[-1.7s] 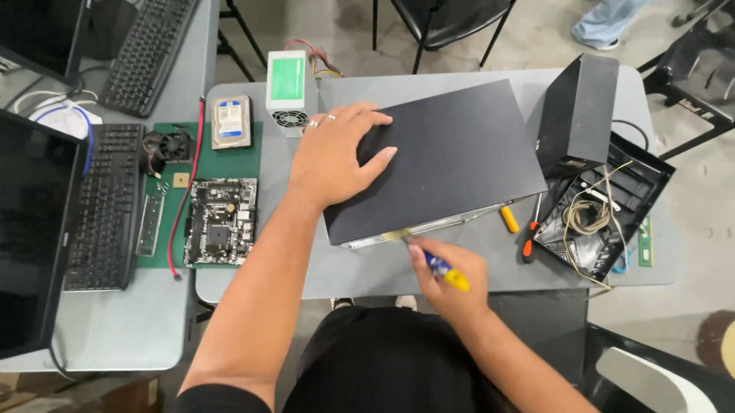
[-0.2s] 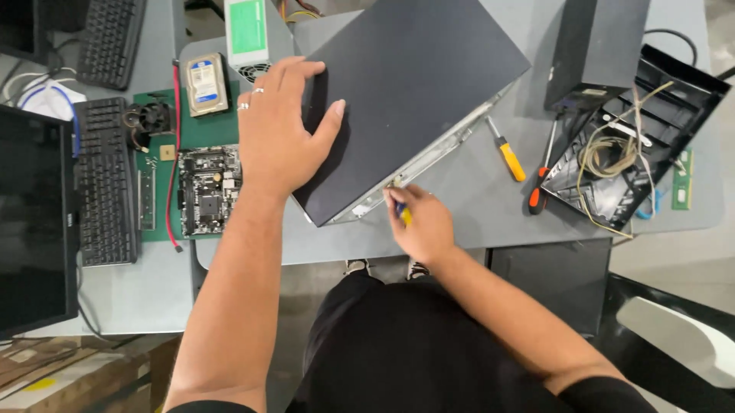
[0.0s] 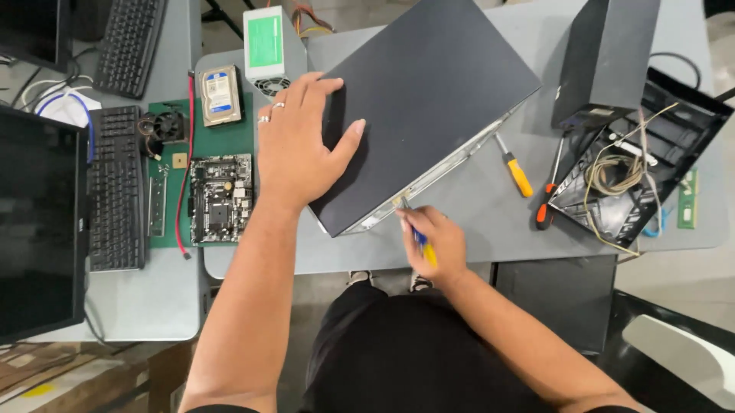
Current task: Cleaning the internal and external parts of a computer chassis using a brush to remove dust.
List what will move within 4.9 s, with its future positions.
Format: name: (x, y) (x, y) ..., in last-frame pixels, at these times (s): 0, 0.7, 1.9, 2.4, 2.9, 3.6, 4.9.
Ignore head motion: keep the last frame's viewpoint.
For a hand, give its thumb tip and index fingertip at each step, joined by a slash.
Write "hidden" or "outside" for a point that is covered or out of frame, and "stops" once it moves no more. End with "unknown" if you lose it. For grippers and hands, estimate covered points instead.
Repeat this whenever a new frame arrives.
black metal computer chassis: (419, 112) (407, 112) (385, 107) (390, 104) (391, 110) (390, 114) (383, 104)
blue and yellow paintbrush: (417, 233) (518, 182) (499, 167) (487, 162) (494, 163) (452, 182) (375, 210)
left hand: (358, 123)/(339, 87) (348, 108)/(334, 76) (336, 103)/(326, 76) (340, 104)/(331, 73) (343, 104)/(332, 75) (342, 104)/(330, 77) (336, 103)/(324, 79)
right hand: (409, 223)/(398, 212) (509, 173)/(505, 157) (489, 155)/(485, 150) (482, 155)/(474, 155) (482, 171)/(473, 160) (449, 176)/(435, 180) (372, 214)/(382, 221)

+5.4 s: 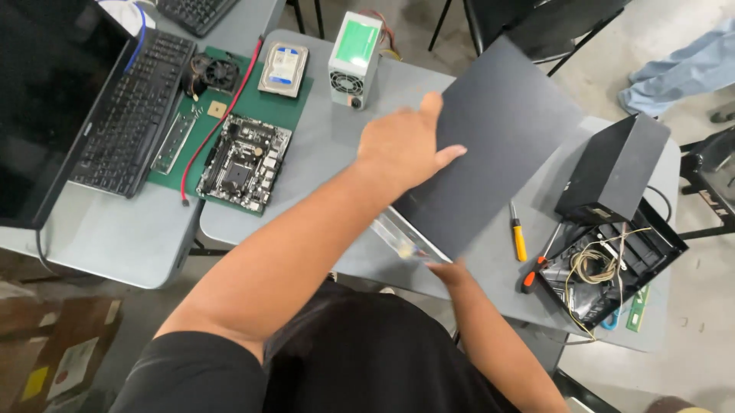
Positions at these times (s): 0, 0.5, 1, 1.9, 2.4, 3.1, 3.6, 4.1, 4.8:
black metal computer chassis: (482, 155) (511, 169) (565, 185) (497, 180) (493, 183) (492, 179) (487, 178) (478, 172) (455, 161)
blue and yellow paintbrush: (420, 257) (513, 307) (508, 319) (521, 278) (473, 268) (510, 285) (496, 269) (571, 298) (523, 274)
left hand: (456, 147)/(431, 115) (465, 184)/(449, 191) (530, 210)/(524, 220) (511, 170)/(506, 119) (512, 167)/(506, 113) (510, 161)/(503, 109) (504, 162)/(500, 110) (493, 155)/(493, 104) (474, 150)/(477, 99)
right hand: (459, 245)/(459, 240) (512, 294)/(509, 290) (507, 313)/(503, 304) (513, 269)/(504, 260) (474, 258)/(467, 254) (508, 266)/(503, 255) (498, 261)/(492, 257) (575, 280)/(555, 276) (509, 264)/(501, 261)

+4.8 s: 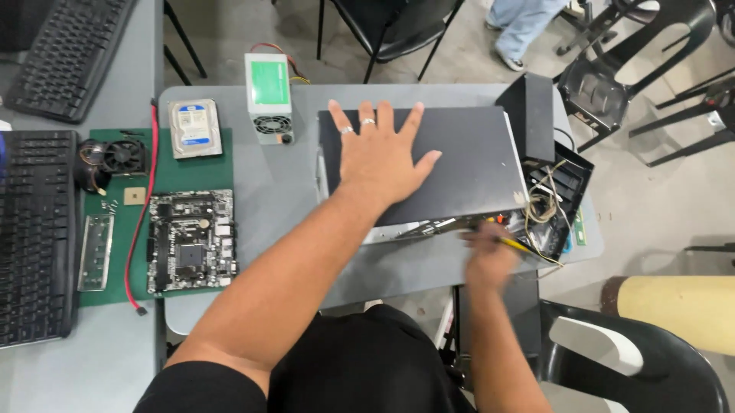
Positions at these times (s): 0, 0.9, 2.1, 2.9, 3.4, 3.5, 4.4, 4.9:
black metal computer chassis: (420, 170) (400, 182) (405, 179) (415, 180) (418, 179) (419, 184) (448, 177) (455, 175)
blue and yellow paintbrush: (501, 239) (529, 280) (432, 257) (419, 261) (420, 259) (430, 264) (490, 299) (430, 289)
left hand: (436, 155)/(417, 108) (417, 167)/(406, 118) (421, 167)/(401, 117) (425, 166)/(395, 120) (429, 161)/(393, 116) (432, 161)/(389, 116) (437, 251)/(445, 265) (431, 159)/(412, 111)
right hand: (487, 235)/(477, 235) (529, 262)/(512, 251) (430, 249)/(424, 249) (410, 250)/(404, 253) (416, 255)/(406, 253) (426, 260)/(416, 257) (495, 294)/(481, 287) (430, 285)/(420, 284)

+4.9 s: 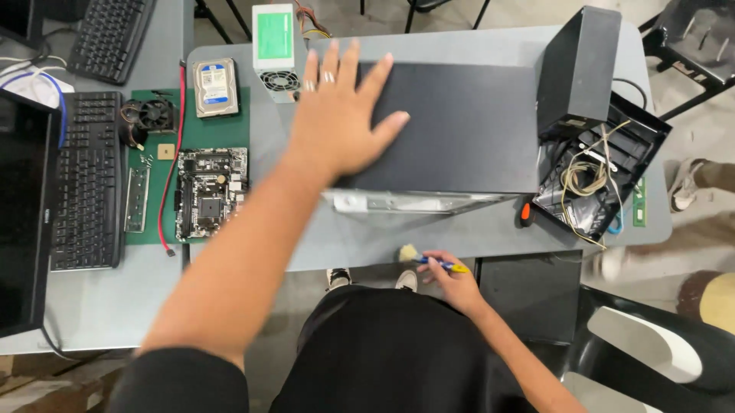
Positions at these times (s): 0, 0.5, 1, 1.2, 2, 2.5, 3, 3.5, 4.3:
black metal computer chassis: (434, 135) (438, 141) (413, 139) (406, 137) (409, 144) (413, 143) (420, 140) (427, 141) (435, 137)
blue and yellow paintbrush: (434, 262) (433, 233) hidden hidden hidden (467, 235) (487, 216) (447, 233) (460, 214)
left hand: (404, 116)/(387, 60) (411, 143)/(361, 95) (397, 151)/(369, 104) (396, 153)/(375, 108) (397, 164)/(380, 118) (396, 164)/(381, 122) (399, 162)/(385, 119) (405, 159)/(389, 119) (411, 154)/(393, 118)
right hand: (433, 257)/(425, 255) (421, 238)/(414, 248) (422, 247)/(421, 245) (413, 245)/(412, 245) (417, 248)/(415, 250) (448, 232)/(444, 237) (472, 218)/(471, 217) (430, 219)/(429, 229) (446, 213)/(447, 217)

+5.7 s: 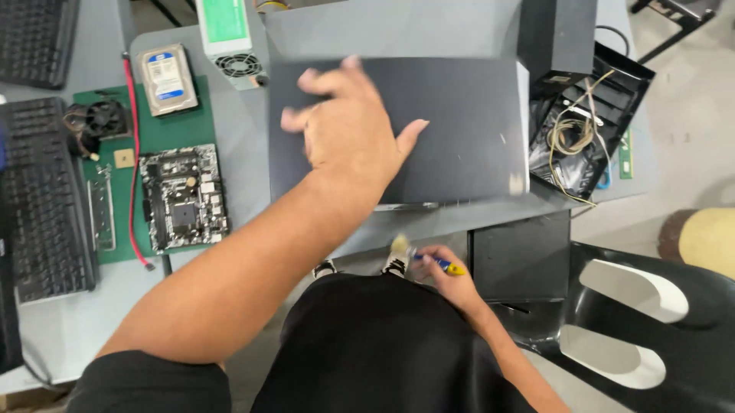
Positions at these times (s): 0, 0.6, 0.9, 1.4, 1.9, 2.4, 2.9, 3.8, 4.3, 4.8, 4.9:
black metal computer chassis: (397, 134) (385, 125) (383, 128) (384, 128) (386, 128) (381, 128) (358, 120) (357, 189) (344, 184) stops
blue and yellow paintbrush: (428, 258) (458, 195) (454, 203) (465, 202) (414, 221) (402, 232) (391, 244) (480, 240) (482, 229) (462, 236) (505, 213)
left hand: (422, 123)/(350, 60) (399, 111)/(369, 43) (399, 112)/(368, 44) (399, 112)/(368, 45) (401, 113)/(371, 46) (390, 104)/(368, 43) (337, 39)/(309, 52) (232, 144)/(253, 152) (218, 148)/(230, 129) (216, 155)/(223, 144) (217, 157)/(222, 145)
right hand: (428, 255)/(422, 253) (446, 196)/(438, 193) (434, 202)/(425, 203) (444, 200)/(440, 201) (396, 225)/(397, 228) (368, 239)/(366, 238) (393, 243)/(386, 240) (496, 258)/(492, 244) (483, 238)/(463, 243) (468, 241)/(459, 262) (489, 229)/(474, 246)

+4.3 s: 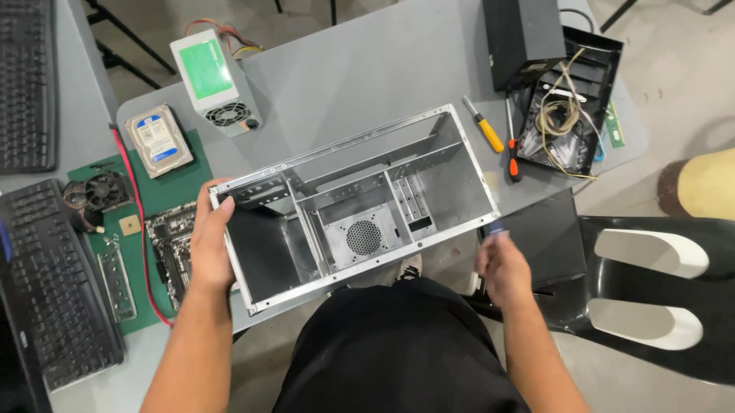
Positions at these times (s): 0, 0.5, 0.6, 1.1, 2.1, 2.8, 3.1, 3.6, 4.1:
black metal computer chassis: (356, 211) (356, 208) (356, 212) (355, 210) (338, 193) (375, 203) (384, 199) (400, 193) (400, 194)
blue and yellow paintbrush: (495, 225) (477, 236) (514, 205) (477, 224) (415, 255) (403, 182) (394, 164) (395, 157) (395, 144)
left hand: (229, 203)/(237, 181) (230, 211)/(234, 198) (231, 213)/(233, 199) (227, 213)/(236, 198) (227, 220)/(231, 211) (330, 173)/(316, 190) (337, 170)/(318, 199) (348, 173)/(332, 205) (349, 177)/(334, 208)
right hand: (498, 233)/(479, 242) (484, 239)/(480, 262) (502, 224)/(491, 243) (472, 235)/(469, 250) (419, 268)/(421, 288) (401, 184)/(405, 194) (396, 182)/(401, 189) (399, 177)/(402, 181) (400, 171)/(401, 172)

